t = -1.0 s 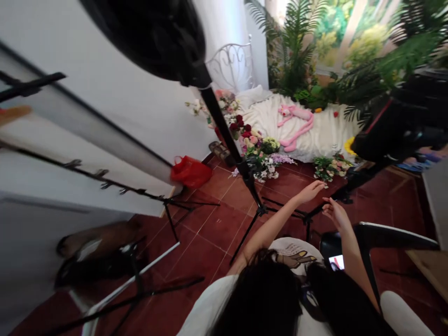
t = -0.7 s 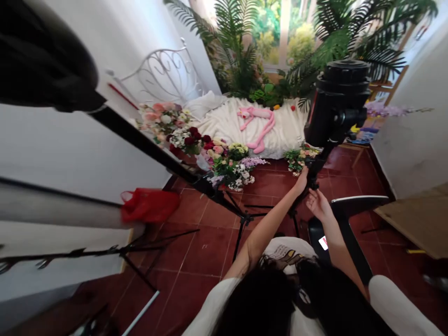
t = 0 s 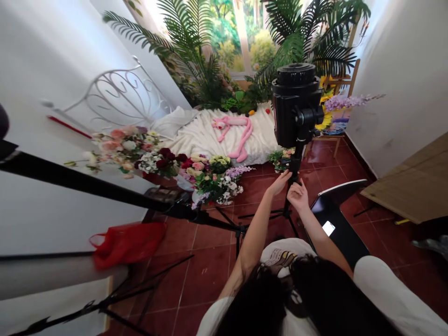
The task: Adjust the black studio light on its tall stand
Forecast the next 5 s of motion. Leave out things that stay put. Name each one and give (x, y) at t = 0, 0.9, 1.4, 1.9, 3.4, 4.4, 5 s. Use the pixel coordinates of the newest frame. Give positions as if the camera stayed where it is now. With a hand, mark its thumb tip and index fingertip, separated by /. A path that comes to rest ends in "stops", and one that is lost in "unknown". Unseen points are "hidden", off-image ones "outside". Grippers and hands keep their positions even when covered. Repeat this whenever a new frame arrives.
black studio light with red stripe on stand: (297, 112) (297, 110) (298, 109) (288, 103) (295, 65) (291, 67) (295, 69)
left hand: (292, 173)/(293, 171) (295, 172)/(296, 173) (284, 166)/(292, 167) unknown
right hand: (299, 179)/(302, 191) (303, 188)/(314, 196) (286, 172)/(292, 167) (282, 169)/(288, 166) (297, 190)/(298, 182) (298, 184)/(298, 180) (298, 185)/(302, 181)

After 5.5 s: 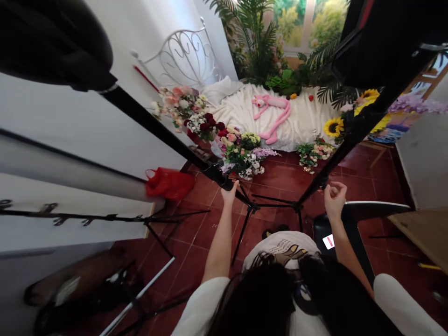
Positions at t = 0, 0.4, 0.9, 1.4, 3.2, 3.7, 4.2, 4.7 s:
rounded glossy black studio light on stand: (56, 45) outside hidden hidden hidden hidden hidden hidden
left hand: (238, 180)/(235, 182) (223, 189)/(222, 191) (204, 205)/(201, 209) (166, 216)/(166, 210) (164, 211)/(173, 203) (166, 209)/(175, 203) (165, 209)/(172, 201) (163, 217)/(169, 207)
right hand: (327, 186)/(333, 184) (327, 185)/(335, 185) (312, 187)/(321, 194) (210, 191)/(219, 196) (164, 194)/(167, 191) (187, 200)/(181, 192) (146, 219)/(136, 197) (134, 224)/(138, 220)

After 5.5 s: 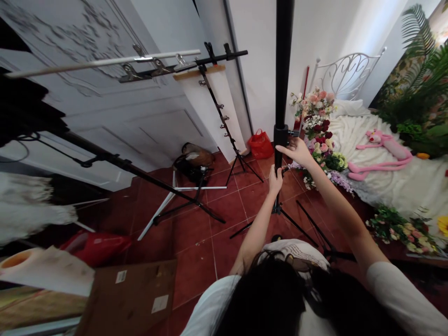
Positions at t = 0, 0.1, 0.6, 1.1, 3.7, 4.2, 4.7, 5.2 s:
rounded glossy black studio light on stand: (283, 47) (284, 48) (284, 49) (284, 50) (309, 135) stops
left hand: (280, 167)/(282, 168) (280, 168)/(281, 168) (280, 170)/(280, 170) (281, 170)/(280, 170) (325, 209)/(325, 210) outside outside outside/(447, 279)
right hand: (276, 148)/(278, 140) (282, 157)/(283, 152) (288, 178)/(283, 168) (287, 166)/(284, 162) (382, 256)/(377, 252) (421, 288)/(412, 285) (428, 284)/(427, 289) (428, 283)/(427, 301)

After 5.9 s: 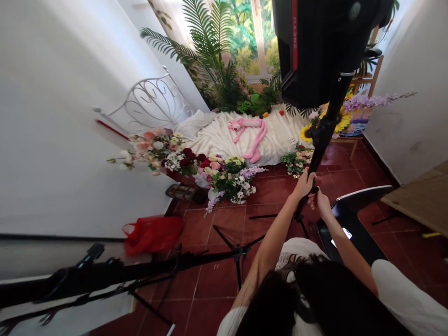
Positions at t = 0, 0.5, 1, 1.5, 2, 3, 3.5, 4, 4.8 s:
black studio light with red stripe on stand: (326, 56) (326, 54) (325, 55) (326, 48) (341, 56) (312, 116) (320, 113) (320, 113) (316, 112)
right hand: (315, 185)/(311, 196) (316, 184)/(319, 185) (303, 160)/(306, 160) (303, 141)/(314, 126) (305, 142)/(320, 130) (300, 172)/(308, 159) (309, 190)/(316, 179) (315, 197)/(313, 192) (314, 188)/(312, 202)

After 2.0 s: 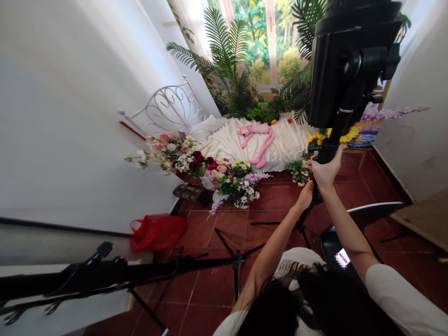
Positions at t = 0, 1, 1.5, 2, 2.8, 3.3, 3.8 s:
black studio light with red stripe on stand: (350, 73) (320, 128) (328, 125) stops
right hand: (311, 154)/(327, 142) (305, 182)/(314, 170) (314, 202)/(321, 191) (320, 209)/(318, 204) (319, 199)/(316, 213) (318, 195)/(319, 211) (323, 195)/(319, 210)

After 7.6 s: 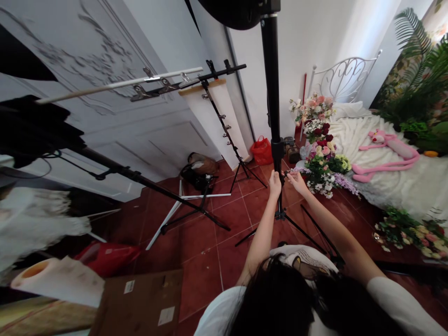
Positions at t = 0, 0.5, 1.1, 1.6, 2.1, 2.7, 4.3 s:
rounded glossy black studio light on stand: (242, 13) (244, 14) (238, 4) (262, 48) (256, 45) (261, 44) (267, 53)
left hand: (275, 171)/(281, 175) (277, 171)/(281, 171) (266, 168)/(279, 166) (264, 169)/(277, 166) (274, 174)/(279, 172) (279, 176)/(279, 175) (280, 175)/(280, 174)
right hand: (288, 176)/(292, 175) (267, 166)/(270, 156) (265, 156)/(266, 157) (272, 173)/(274, 174) (281, 182)/(280, 173) (287, 189)/(284, 177) unknown

